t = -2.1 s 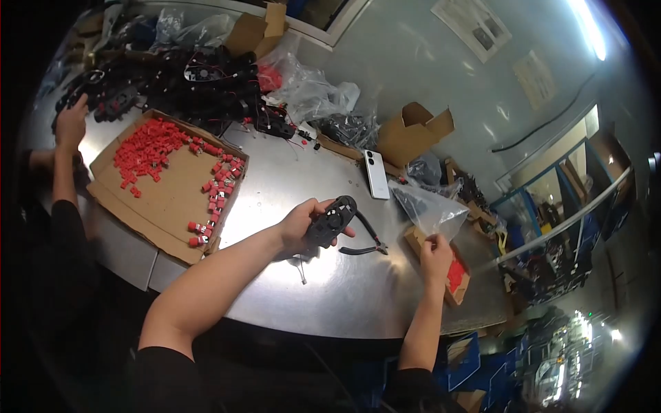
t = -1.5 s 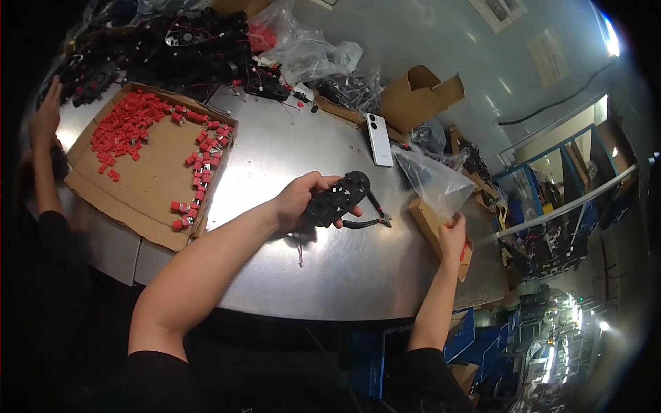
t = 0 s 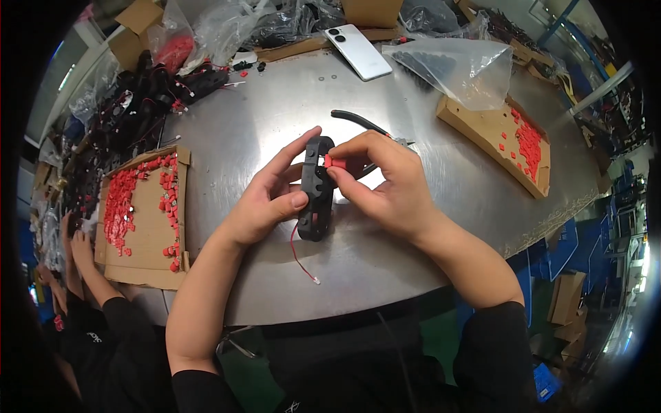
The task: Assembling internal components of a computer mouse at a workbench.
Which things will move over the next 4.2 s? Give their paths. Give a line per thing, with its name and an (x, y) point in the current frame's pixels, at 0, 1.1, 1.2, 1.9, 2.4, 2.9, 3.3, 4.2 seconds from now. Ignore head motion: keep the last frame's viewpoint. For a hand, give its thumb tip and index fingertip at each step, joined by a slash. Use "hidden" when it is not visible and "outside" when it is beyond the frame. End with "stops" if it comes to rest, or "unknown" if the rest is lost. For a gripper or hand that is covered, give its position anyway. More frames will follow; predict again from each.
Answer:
black mouse shell with red wire: (316, 188) (317, 179) (317, 179) (320, 190) (302, 187) (310, 210) (317, 209) (324, 218)
red push-button switch: (334, 162) (337, 162) (337, 162) (337, 172) (329, 181) (326, 202) (328, 210) (333, 219)
left hand: (309, 198)/(313, 129) (321, 205)/(298, 120) (322, 207)/(298, 120) (328, 219)/(304, 128) (311, 207)/(315, 136) (306, 223)/(335, 176) (326, 226)/(324, 167) (330, 234)/(329, 189)
right hand: (335, 175)/(334, 158) (344, 161)/(344, 150) (341, 165)/(342, 154) (331, 181)/(334, 168) (340, 157)/(328, 173) (332, 188)/(330, 194) (341, 203)/(357, 211) (356, 201)/(375, 198)

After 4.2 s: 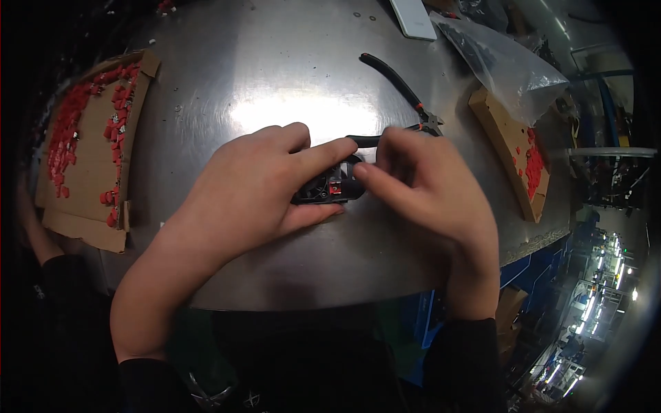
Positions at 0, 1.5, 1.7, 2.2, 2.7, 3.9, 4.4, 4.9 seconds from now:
black mouse shell with red wire: (322, 184) (320, 200) (325, 196) (319, 186) (322, 178) (325, 188) stops
red push-button switch: (335, 188) hidden (333, 203) (324, 195) hidden hidden hidden hidden
left hand: (325, 206)/(338, 148) (318, 221)/(348, 164) (318, 223)/(347, 161) (323, 218)/(340, 159) (330, 209)/(340, 154) (339, 217)/(344, 162) stops
right hand: (369, 172)/(389, 174) (346, 198)/(348, 187) (365, 177)/(364, 164) (399, 132)/(400, 124) (506, 161)/(509, 154) (348, 201)/(353, 185) (348, 204)/(346, 186) (366, 208)/(346, 197)

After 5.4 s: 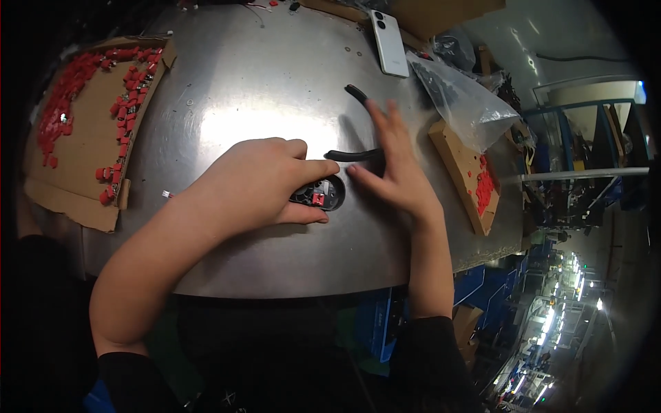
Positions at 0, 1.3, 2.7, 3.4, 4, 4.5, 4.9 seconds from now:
black mouse shell with red wire: (312, 193) (319, 199) (328, 207) (336, 219) (334, 203) (338, 196) (345, 196)
black-handled cutting pliers: (367, 129) (382, 203) (370, 194) (376, 197) (418, 162) (389, 189) (378, 192)
red push-button switch: (318, 199) (323, 202) hidden hidden (336, 205) (341, 198) (342, 201)
small red plastic clip: (318, 199) (323, 202) hidden hidden (336, 205) (341, 198) (342, 201)
left hand: (316, 218)/(329, 169) (307, 214)/(313, 183) (312, 219)/(315, 192) (317, 216)/(307, 208) (326, 222)/(338, 184) (329, 215)/(341, 177) (332, 215)/(345, 173)
right hand: (355, 160)/(376, 103) (480, 235)/(414, 199) (463, 217)/(379, 186) (390, 224)/(391, 233) (494, 181)/(446, 126) (449, 204)/(406, 145) (437, 204)/(399, 157)

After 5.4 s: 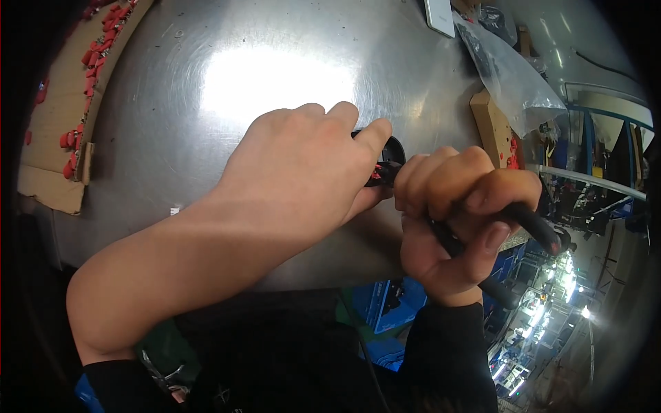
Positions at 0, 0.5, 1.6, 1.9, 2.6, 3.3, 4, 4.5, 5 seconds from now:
black mouse shell with red wire: (380, 161) (375, 170) (350, 156) (379, 190) (345, 166) (347, 138) (391, 197) (384, 192) (383, 176)
black-handled cutting pliers: (465, 215) (481, 207) (492, 152) (482, 156) (416, 120) (508, 196) (488, 216) (490, 211) (475, 183)
red push-button switch: (375, 176) (375, 178) hidden hidden (336, 190) (324, 122) (382, 184) (384, 178) (381, 171)
small red plastic clip: (375, 176) (375, 178) hidden hidden (336, 190) (324, 122) (382, 184) (384, 178) (381, 171)
left hand: (354, 192)/(374, 129) (356, 199)/(389, 134) (336, 176)/(353, 119) (340, 174)/(358, 122) (310, 180)/(371, 132) (320, 173)/(329, 102) (374, 225)/(382, 177) (375, 216)/(373, 176) (381, 201)/(363, 164)
right hand: (514, 248)/(479, 196) (549, 274)/(500, 185) (543, 178)/(432, 185) (545, 166)/(421, 179) (386, 140)/(406, 117) (567, 254)/(497, 101) (509, 334)/(539, 175) (540, 308)/(489, 176) (566, 241)/(468, 122)

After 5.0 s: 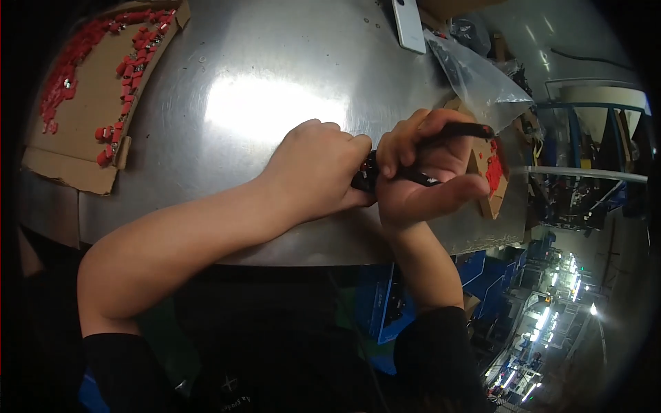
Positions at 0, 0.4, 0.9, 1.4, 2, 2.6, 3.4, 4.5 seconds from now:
black mouse shell with red wire: (365, 173) (373, 171) (361, 177) (358, 180) (305, 39) hidden hidden hidden
black-handled cutting pliers: (423, 157) (446, 158) (435, 154) (440, 154) (440, 127) (423, 106) (430, 112) (433, 107)
left hand: (364, 194)/(348, 165) (363, 196)/(342, 165) (357, 201)/(343, 163) (360, 203)/(361, 166) (300, 39)/(277, 63) unknown
right hand: (507, 187)/(419, 117) (531, 210)/(466, 123) (527, 201)/(432, 111) (508, 187)/(414, 107) (488, 132)/(458, 103) (469, 104)/(428, 82) (472, 102)/(431, 81) (464, 91)/(429, 71)

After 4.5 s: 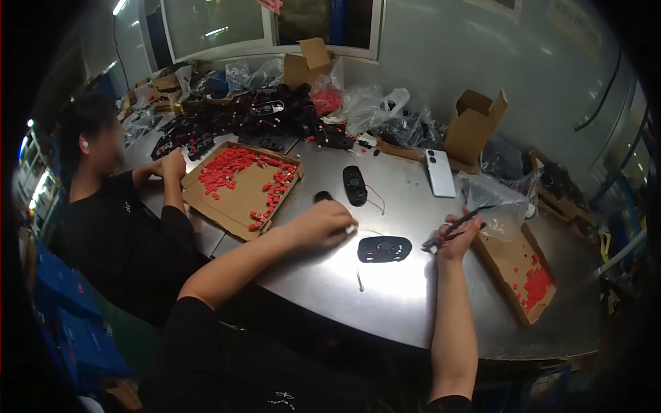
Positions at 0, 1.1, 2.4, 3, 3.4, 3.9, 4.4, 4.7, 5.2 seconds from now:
black mouse shell with red wire: (384, 249) (361, 201) (373, 252) (372, 251) (382, 248) (384, 246) (380, 237) (382, 241) (394, 246)
black mouse shell with red wire: (324, 200) (305, 189) stops
left hand: (345, 232)/(352, 223) (354, 204)/(366, 202) (376, 232)/(399, 221) (377, 231)/(400, 231) (383, 251)/(396, 210) (381, 259)/(398, 210) (379, 248)/(386, 213) (374, 251)/(390, 220) (380, 257)/(395, 216)
right hand: (481, 215)/(459, 208) (450, 211)/(458, 202) (394, 246)/(401, 233) (393, 246)/(401, 237) (395, 242)/(400, 236) (390, 250)/(396, 239) (399, 244)/(397, 237) (405, 247)/(398, 237) (407, 252)/(411, 239)

